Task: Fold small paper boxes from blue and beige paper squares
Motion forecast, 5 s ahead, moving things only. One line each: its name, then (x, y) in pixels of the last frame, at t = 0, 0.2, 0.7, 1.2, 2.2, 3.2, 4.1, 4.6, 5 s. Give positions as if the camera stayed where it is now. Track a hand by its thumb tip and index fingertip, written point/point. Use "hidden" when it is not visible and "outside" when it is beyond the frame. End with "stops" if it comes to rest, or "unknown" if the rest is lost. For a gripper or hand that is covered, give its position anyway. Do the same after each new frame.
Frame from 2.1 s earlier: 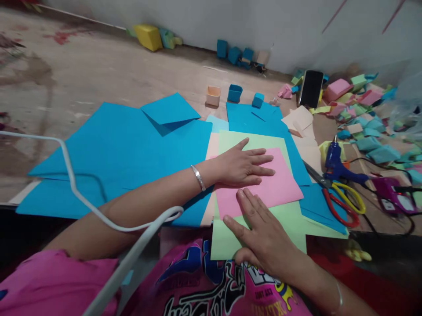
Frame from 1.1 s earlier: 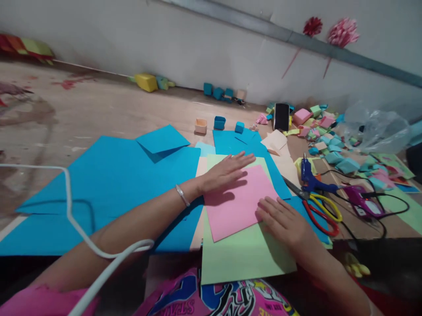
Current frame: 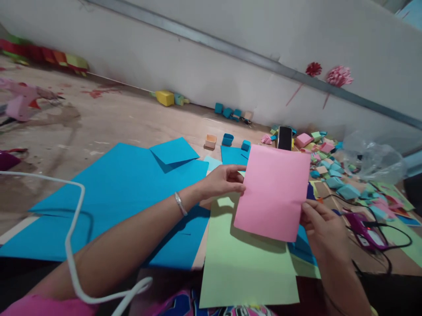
pink paper sheet: (273, 193) (270, 193) (254, 200) (247, 218) (252, 224) (249, 215) stops
left hand: (249, 190)/(253, 171) (246, 183)/(250, 171) (240, 179)/(244, 171) (239, 183)/(245, 174) (222, 233)/(223, 225) (209, 228)/(213, 235) (205, 234)/(208, 244) (206, 229)/(209, 241) (205, 229)/(209, 239)
right hand: (302, 203)/(299, 203) (299, 206)/(295, 204) (289, 213)/(291, 194) (280, 228)/(274, 218) (279, 239)/(268, 231) (262, 219)/(267, 226) (262, 217)/(263, 222) stops

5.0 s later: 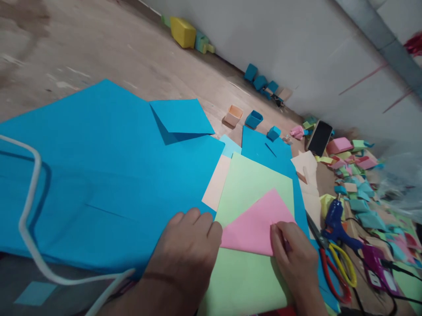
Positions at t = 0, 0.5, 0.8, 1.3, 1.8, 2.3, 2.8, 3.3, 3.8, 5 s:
pink paper sheet: (259, 226) (259, 227) (260, 227) (268, 218) (275, 227) (277, 227) (276, 227) (283, 230) (278, 229) (266, 225)
left hand: (205, 233)/(208, 248) (215, 233)/(226, 239) (229, 239)/(227, 255) (257, 231)/(258, 214) (258, 240)/(260, 210) (260, 240)/(261, 210) (258, 239)/(262, 210) (250, 227)/(264, 210) (259, 229)/(264, 211) (211, 229)/(224, 196)
right hand: (274, 230)/(273, 236) (272, 231)/(268, 217) (274, 232)/(269, 215) (275, 228)/(272, 214) (314, 256)/(310, 237) (321, 292)/(303, 267) (297, 284)/(285, 261) (227, 309)/(256, 245) (287, 291)/(304, 260) (276, 276)/(278, 255)

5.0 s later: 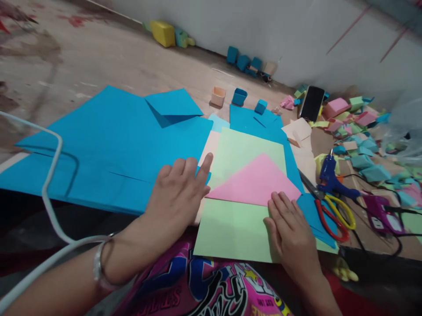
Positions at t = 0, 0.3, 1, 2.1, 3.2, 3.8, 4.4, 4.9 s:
pink paper sheet: (256, 183) (259, 181) (245, 209) (241, 173) (240, 174) (241, 173) (244, 170) (246, 169)
left hand: (206, 186)/(212, 159) (222, 201)/(229, 195) (221, 218)/(236, 212) (223, 186)/(222, 157) (248, 240)/(243, 194) (237, 233)/(235, 195) (231, 230)/(242, 194) (233, 228)/(245, 193)
right hand: (268, 220)/(267, 203) (269, 218)/(267, 201) (274, 212)/(264, 204) (274, 199)/(275, 201) (282, 210)/(269, 201) (266, 211)/(259, 196) (348, 229)/(336, 211) (382, 225)/(374, 214)

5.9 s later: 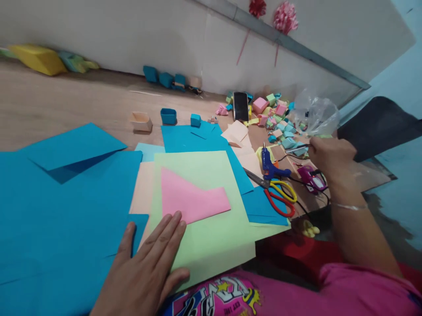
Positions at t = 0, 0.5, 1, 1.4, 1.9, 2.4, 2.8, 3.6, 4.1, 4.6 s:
small craft knife: (302, 147) (241, 194) (253, 199) (253, 212) (252, 213) (251, 215) (249, 219) (244, 222) (239, 225) (231, 228)
left hand: (188, 268)/(191, 226) (195, 266)/(191, 228) (200, 207)/(195, 213) (204, 209)/(214, 197) (211, 214)/(222, 203) (217, 234)/(225, 205) stops
right hand: (311, 144)/(310, 150) (241, 202)/(237, 192) (263, 208)/(258, 202) (266, 217)/(258, 211) (268, 217)/(252, 208) (269, 219)/(251, 210) (269, 223)/(250, 214) (264, 230)/(244, 219) (258, 234)/(240, 223) (247, 237)/(230, 225)

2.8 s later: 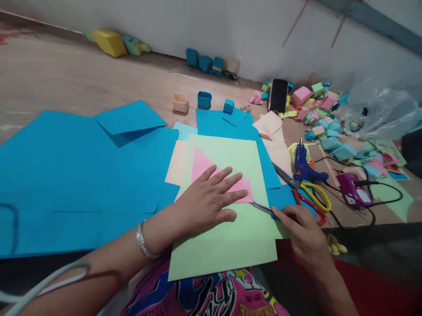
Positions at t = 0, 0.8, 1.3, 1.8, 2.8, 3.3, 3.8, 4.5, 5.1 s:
pink paper sheet: (211, 176) (210, 177) (208, 178) (209, 179) (214, 184) (210, 186) (205, 187) (201, 188) (110, 178)
pink paper strip: hidden hidden hidden hidden hidden hidden hidden (225, 198) (223, 186)
small craft knife: (271, 212) (265, 214) (260, 216) (251, 217) (244, 219) (231, 221) (205, 228) (251, 176) (245, 177)
left hand: (238, 218)/(249, 194) (239, 219)/(249, 194) (239, 220)/(248, 195) (239, 220)/(248, 194) (205, 204)/(217, 196) (207, 205)/(219, 197) (206, 204)/(218, 197) (206, 187)/(224, 182) (121, 154)/(128, 157)
right hand: (292, 221)/(274, 207) (286, 227)/(267, 211) (279, 230)/(263, 214) (267, 229)/(253, 213) (259, 230)/(244, 217) (238, 231)/(234, 219) (214, 232)/(220, 229) (248, 182)/(247, 172) (242, 190)/(249, 186)

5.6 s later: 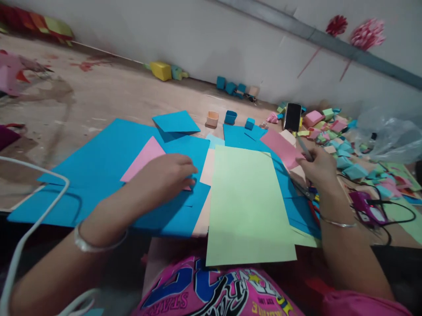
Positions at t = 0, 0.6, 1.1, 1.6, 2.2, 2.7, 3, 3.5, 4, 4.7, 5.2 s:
pink paper sheet: (150, 162) (157, 168) stops
small craft knife: (303, 148) (303, 207) hidden hidden hidden hidden hidden (300, 206) stops
light green paper sheet: (248, 199) (249, 203) (255, 212) (261, 208) stops
left hand: (193, 181)/(197, 178) (217, 243)/(241, 235) (223, 219)/(230, 206) (226, 225)/(227, 192) (223, 217)/(232, 211) (227, 214)/(233, 205) (225, 213)/(231, 206) (226, 213)/(232, 205) (228, 211)/(232, 204) (226, 208)/(230, 204) (227, 205)/(231, 202)
right hand: (298, 156)/(301, 160) (305, 210)/(313, 202) (295, 221)/(290, 224) (297, 214)/(298, 214) (292, 216)/(291, 207) (291, 213)/(289, 204) (292, 215)/(290, 201) (297, 218)/(297, 214) (298, 217)/(296, 214) (296, 216)/(295, 215) (294, 220)/(295, 213)

